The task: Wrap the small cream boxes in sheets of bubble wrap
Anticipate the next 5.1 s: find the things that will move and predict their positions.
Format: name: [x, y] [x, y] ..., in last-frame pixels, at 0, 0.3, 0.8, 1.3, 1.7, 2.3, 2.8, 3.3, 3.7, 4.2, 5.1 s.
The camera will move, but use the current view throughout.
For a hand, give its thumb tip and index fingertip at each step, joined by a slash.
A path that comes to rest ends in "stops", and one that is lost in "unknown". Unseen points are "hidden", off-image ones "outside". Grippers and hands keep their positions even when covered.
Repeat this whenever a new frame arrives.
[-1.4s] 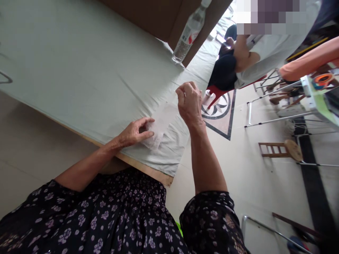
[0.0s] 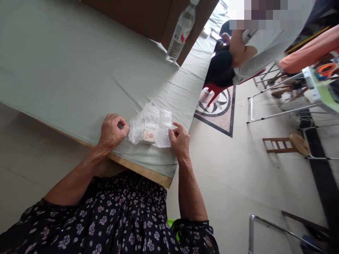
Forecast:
small cream box with red logo: [149, 136] [149, 136] [149, 136] [149, 136] [149, 136] [160, 132] [184, 121] [183, 121] [183, 121] [183, 121] [148, 133]
sheet of bubble wrap: [152, 126] [156, 127] [151, 123] [151, 124] [151, 133] [148, 133] stops
left hand: [124, 125]/[123, 127] [153, 132]/[155, 125] [140, 122]/[138, 122] [133, 122]/[132, 134] [131, 139]/[128, 138] [138, 146]/[144, 138] [139, 147]/[143, 137] [139, 141]/[141, 134] [140, 145]/[143, 136] [140, 148]/[144, 136] [139, 148]/[144, 126]
right hand: [170, 129]/[170, 124] [170, 130]/[169, 124] [173, 125]/[172, 120] [166, 130]/[160, 125] [162, 153]/[158, 154] [156, 135]/[158, 123] [178, 125]/[187, 114] [145, 152]/[149, 136] [160, 153]/[160, 144] [180, 124]/[192, 112] [147, 139]/[146, 126]

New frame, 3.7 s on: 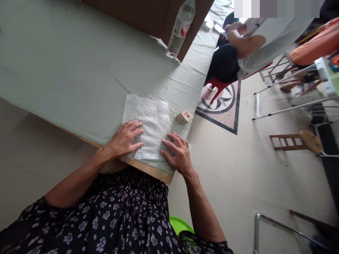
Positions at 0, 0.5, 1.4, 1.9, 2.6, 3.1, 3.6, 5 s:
small cream box with red logo: [184, 118] [184, 118] [148, 130] stops
sheet of bubble wrap: [146, 127] [146, 127] [146, 127] [146, 127] [146, 129] [147, 119] stops
left hand: [141, 142]/[144, 133] [140, 145]/[145, 133] [140, 145]/[145, 123] [138, 143]/[142, 121] [140, 150]/[143, 139] [148, 130]/[144, 132] [150, 127]/[142, 131] [130, 125]/[123, 121]
right hand: [160, 150]/[161, 141] [181, 121]/[193, 108] [147, 136]/[146, 123] [151, 148]/[152, 137] [159, 145]/[156, 147] [157, 129]/[160, 132] [154, 127]/[157, 132] [144, 133]/[143, 131]

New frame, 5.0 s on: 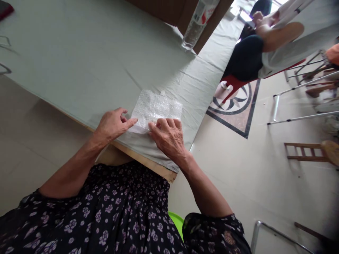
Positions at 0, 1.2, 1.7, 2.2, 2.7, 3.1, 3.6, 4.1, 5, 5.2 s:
sheet of bubble wrap: [157, 114] [165, 114] [166, 120] [166, 118] [160, 116] [160, 117] [161, 118] [162, 118] [161, 121] [157, 128]
left hand: [137, 120]/[130, 115] [153, 129]/[156, 129] [153, 128]/[159, 124] [155, 131]/[157, 131] [155, 132]/[156, 132] [159, 130]/[157, 124] [157, 131]/[160, 124] [158, 131]/[162, 129] [157, 131]/[156, 119] [159, 132]/[156, 114]
right hand: [151, 129]/[150, 127] [152, 132]/[153, 132] [178, 138]/[182, 131] [168, 128]/[179, 115] [159, 126]/[168, 112] [165, 133]/[162, 115] [170, 118]/[168, 112] [170, 109]/[170, 105] [162, 108]/[165, 111] [158, 128]/[157, 130]

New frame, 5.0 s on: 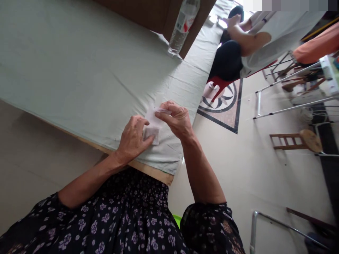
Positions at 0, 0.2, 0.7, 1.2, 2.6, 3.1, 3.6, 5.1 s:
small cream box with red logo: [152, 135] [150, 136] [151, 142] [152, 133] [149, 132] [149, 131] [150, 131] [151, 122]
sheet of bubble wrap: [154, 125] [150, 132] [150, 142] [153, 129] [149, 127] [149, 129] [149, 131] [151, 122]
left hand: [151, 135]/[149, 123] [153, 136]/[148, 118] [143, 142]/[151, 132] [151, 126]/[146, 131] [150, 127]/[150, 112] [151, 122]/[149, 114] [149, 121]/[149, 116] [145, 126]/[146, 109]
right hand: [153, 113]/[157, 115] [151, 132]/[150, 134] [151, 146]/[144, 144] [148, 140]/[154, 115] [151, 116]/[151, 111] [151, 119]/[150, 120] [152, 136]/[152, 125] [150, 128]/[157, 112]

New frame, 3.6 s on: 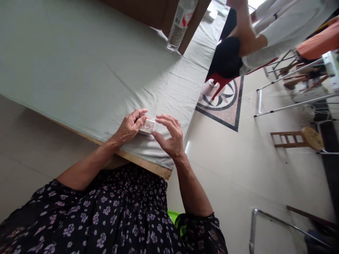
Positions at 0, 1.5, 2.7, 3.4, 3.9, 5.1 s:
small cream box with red logo: [148, 126] [150, 118] [147, 118] [151, 121] [149, 127] [150, 126]
sheet of bubble wrap: [148, 126] [149, 118] [147, 117] [153, 116] [157, 115] [152, 113]
left hand: [147, 117]/[148, 112] [144, 122]/[144, 105] [147, 120]/[145, 107] [146, 127]/[149, 111] [149, 124]/[150, 113] [151, 121]/[144, 114]
right hand: [150, 131]/[151, 121] [149, 125]/[156, 109] [151, 117]/[149, 123] [157, 83]/[153, 85] [172, 81]/[170, 85] [160, 108]/[160, 114]

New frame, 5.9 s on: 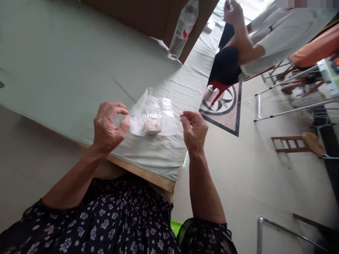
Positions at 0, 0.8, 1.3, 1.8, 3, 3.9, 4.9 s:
small cream box with red logo: [154, 126] [154, 127] [154, 127] [186, 112] [168, 118] [151, 128] [151, 128]
sheet of bubble wrap: [154, 116] [152, 121] [148, 124] [148, 124] [148, 124] [148, 124] [149, 114]
left hand: [127, 117]/[128, 116] [144, 115]/[146, 115] [148, 141]/[145, 119] [145, 142]/[141, 119] [144, 143]/[143, 122] [138, 144]/[139, 122] [150, 124]/[145, 127]
right hand: [182, 116]/[181, 114] [168, 135]/[163, 143] [152, 130]/[153, 118] [179, 115]/[187, 103] [164, 123]/[169, 110] [155, 155]/[155, 143] [156, 123]/[157, 127]

